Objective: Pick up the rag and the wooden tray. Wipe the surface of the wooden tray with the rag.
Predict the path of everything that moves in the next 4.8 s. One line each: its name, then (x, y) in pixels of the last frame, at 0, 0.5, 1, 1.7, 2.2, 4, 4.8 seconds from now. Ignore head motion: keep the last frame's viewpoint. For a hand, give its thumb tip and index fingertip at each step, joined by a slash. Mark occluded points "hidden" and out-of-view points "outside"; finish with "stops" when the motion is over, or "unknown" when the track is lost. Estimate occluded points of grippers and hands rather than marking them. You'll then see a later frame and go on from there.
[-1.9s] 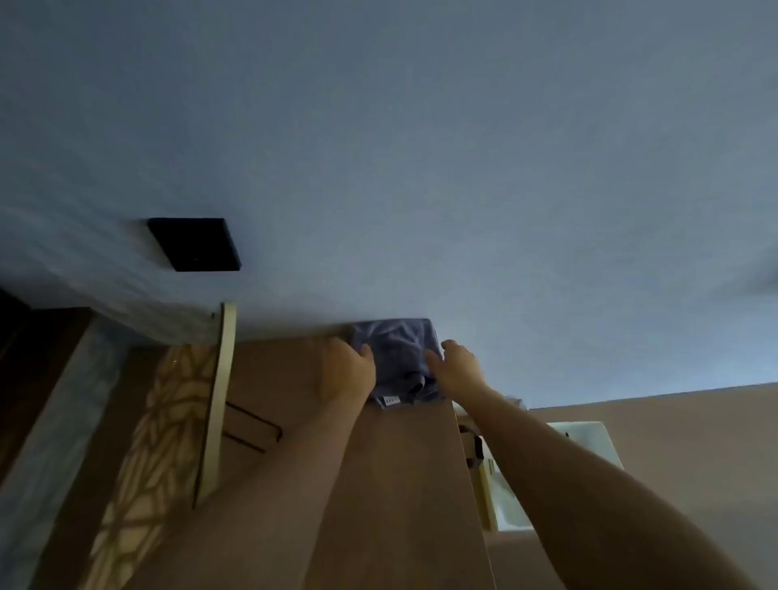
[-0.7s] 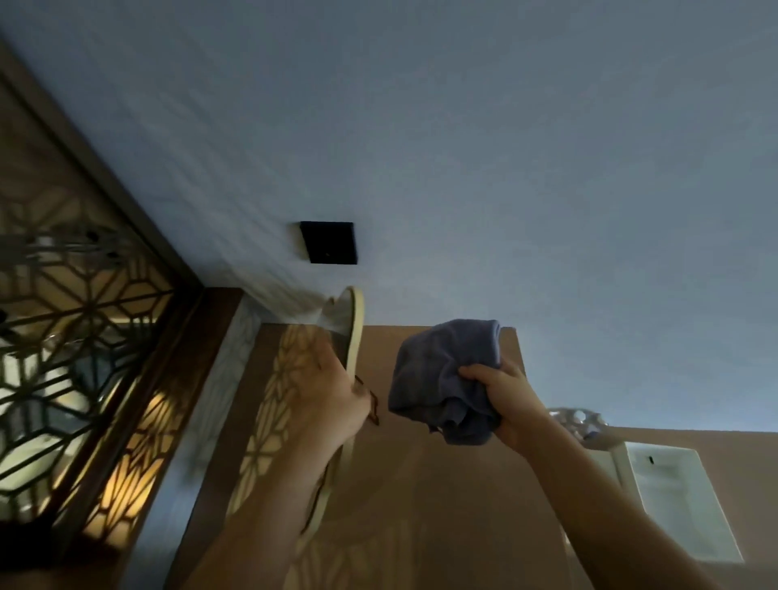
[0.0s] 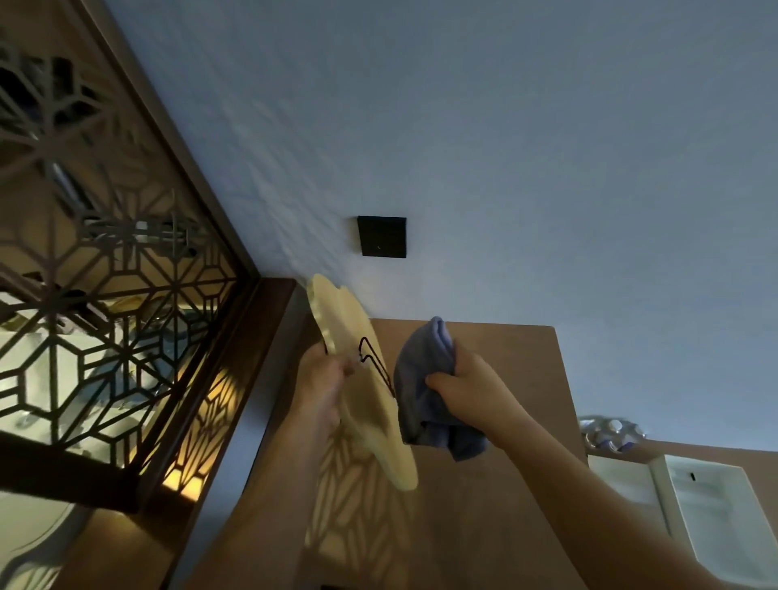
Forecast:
purple-gray rag: (428, 389) (333, 420) (407, 440) (404, 436) (390, 437) (306, 476) (307, 478)
cloud-shaped wooden tray with wire stand: (362, 380) (341, 384) (328, 396) stops
left hand: (358, 371)/(359, 349) (296, 359)/(327, 362) (278, 377)/(299, 376) (272, 379)/(295, 381) (272, 379)/(297, 380) (272, 393)/(285, 377) (241, 381)/(275, 372)
right hand: (431, 373)/(432, 360) (312, 421)/(326, 382) (400, 428)/(411, 415) (400, 425)/(409, 412) (385, 429)/(397, 416) (303, 472)/(290, 448) (306, 464)/(301, 453)

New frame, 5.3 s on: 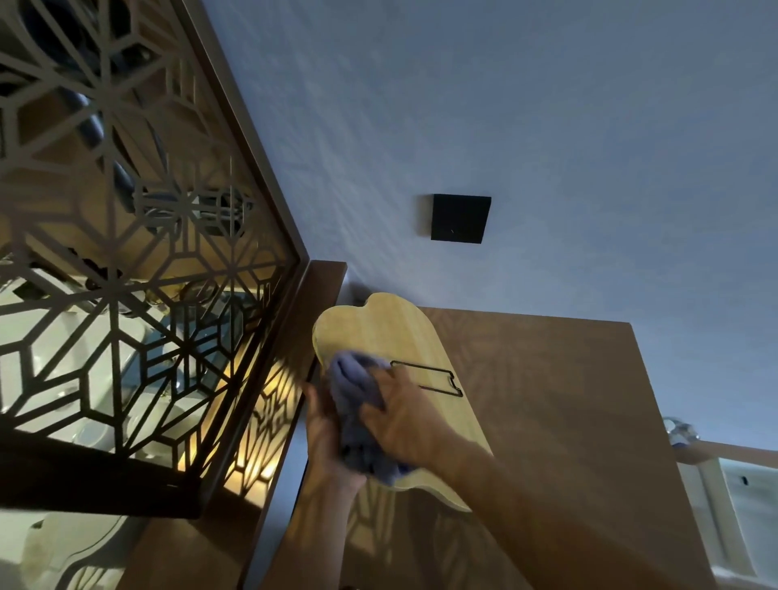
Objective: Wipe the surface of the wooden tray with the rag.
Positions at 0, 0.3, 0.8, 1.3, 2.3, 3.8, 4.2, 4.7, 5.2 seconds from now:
purple-gray rag: (359, 414) (388, 412) (371, 453) (346, 314) (423, 331) (434, 329) (385, 372) (458, 368) (429, 384)
left hand: (324, 382)/(354, 371) (329, 380)/(354, 366) (337, 370)/(340, 371) (371, 386)/(343, 354) (374, 395)/(339, 349) (369, 395)/(336, 353) (371, 400)/(344, 350) (366, 396)/(331, 349) (362, 395)/(332, 349)
right hand: (362, 407)/(358, 370) (390, 390)/(377, 379) (376, 448)/(367, 403) (347, 299)/(347, 282) (422, 335)/(426, 318) (440, 336)/(439, 321) (394, 369)/(388, 341) (464, 370)/(464, 356) (432, 381)/(434, 354)

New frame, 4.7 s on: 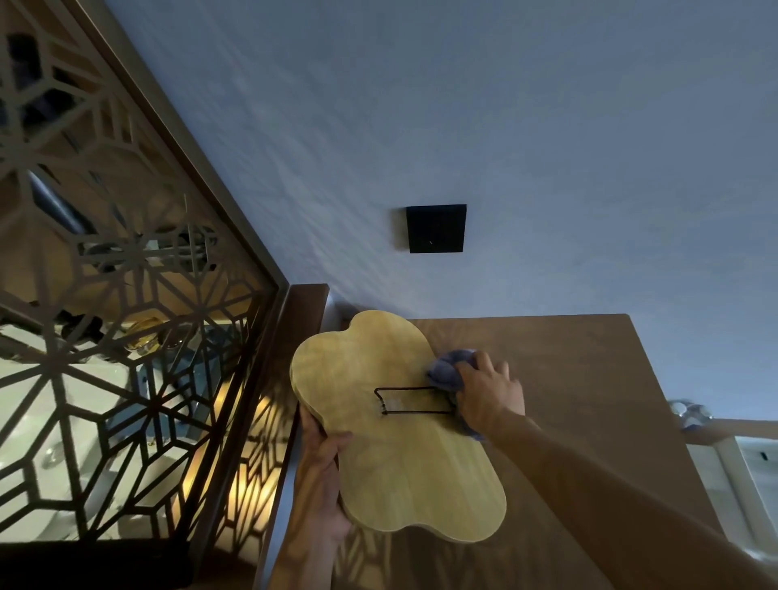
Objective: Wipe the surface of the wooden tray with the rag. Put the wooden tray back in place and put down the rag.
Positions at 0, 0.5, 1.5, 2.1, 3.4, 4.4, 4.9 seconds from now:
purple-gray rag: (453, 383) (425, 405) (459, 374) (457, 400) (505, 448) (630, 379) (670, 350)
cloud-shaped wooden tray with wire stand: (396, 426) (396, 425) (403, 422) (405, 421) (417, 409) (447, 371) (447, 371)
left hand: (354, 432)/(315, 383) (352, 430)/(316, 382) (362, 427)/(324, 379) (368, 416)/(330, 366) (434, 367)/(409, 299) (617, 283)/(530, 263) (654, 332)/(627, 330)
right hand: (460, 385)/(459, 369) (427, 402)/(427, 372) (466, 378)/(467, 353) (462, 400)/(459, 382) (441, 391)/(441, 378) (647, 312)/(613, 328) (710, 310)/(682, 313)

